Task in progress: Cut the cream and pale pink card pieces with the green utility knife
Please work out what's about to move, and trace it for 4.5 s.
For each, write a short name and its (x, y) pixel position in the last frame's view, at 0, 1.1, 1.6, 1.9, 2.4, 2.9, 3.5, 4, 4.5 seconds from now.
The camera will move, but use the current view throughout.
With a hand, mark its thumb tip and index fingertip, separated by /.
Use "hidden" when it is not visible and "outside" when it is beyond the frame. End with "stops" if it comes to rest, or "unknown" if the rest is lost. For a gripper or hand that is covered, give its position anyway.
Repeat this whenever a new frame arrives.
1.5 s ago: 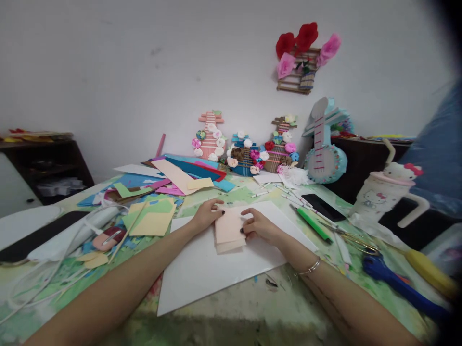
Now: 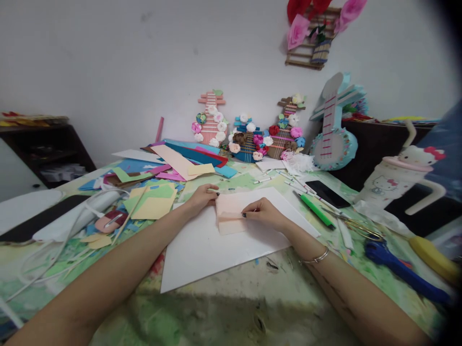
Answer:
smaller pale pink card piece: (232, 207) (260, 186) (235, 204) (238, 212) (243, 215) (241, 228) stops
right hand: (244, 214)/(240, 216) (262, 187)/(262, 188) (249, 209)/(246, 211) (249, 210)/(248, 212) (255, 224)/(251, 225) (252, 224)/(244, 229) (248, 225)/(245, 226) stops

